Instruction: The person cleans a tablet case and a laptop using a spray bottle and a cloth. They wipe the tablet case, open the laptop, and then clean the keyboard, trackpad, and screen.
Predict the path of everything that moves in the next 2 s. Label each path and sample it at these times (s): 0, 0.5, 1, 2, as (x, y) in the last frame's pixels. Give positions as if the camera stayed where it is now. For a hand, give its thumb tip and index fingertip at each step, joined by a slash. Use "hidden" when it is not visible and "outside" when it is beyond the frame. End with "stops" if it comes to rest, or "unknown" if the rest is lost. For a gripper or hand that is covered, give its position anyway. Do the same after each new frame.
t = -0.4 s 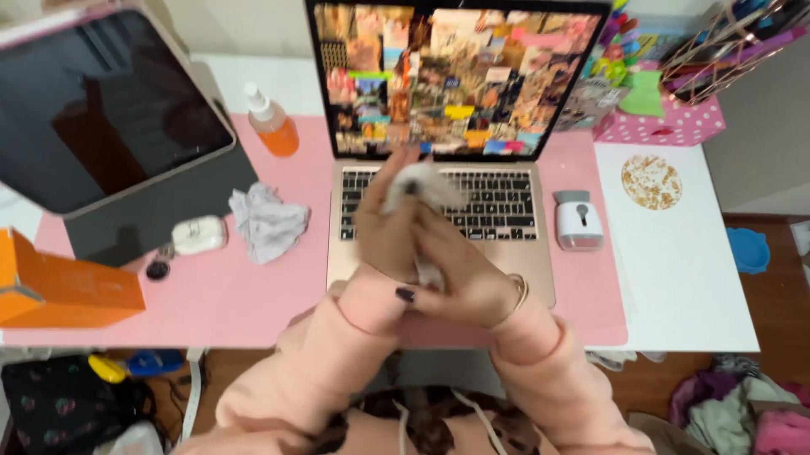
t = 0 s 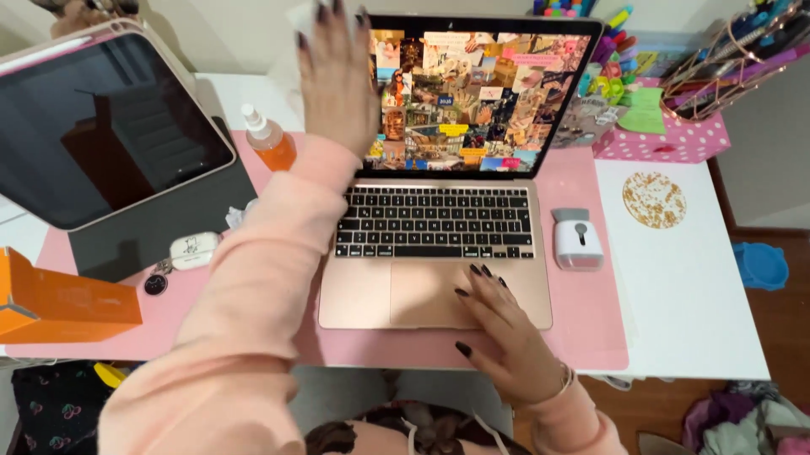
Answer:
white cleaning cloth: (310, 38) (389, 77) (411, 92) hidden
left hand: (367, 85)/(360, 18) (362, 109)/(411, 88) (414, 105)/(406, 120) (483, 160)/(513, 163)
right hand: (463, 342)/(457, 292) (526, 273)/(522, 226) outside/(556, 3) (638, 0)/outside

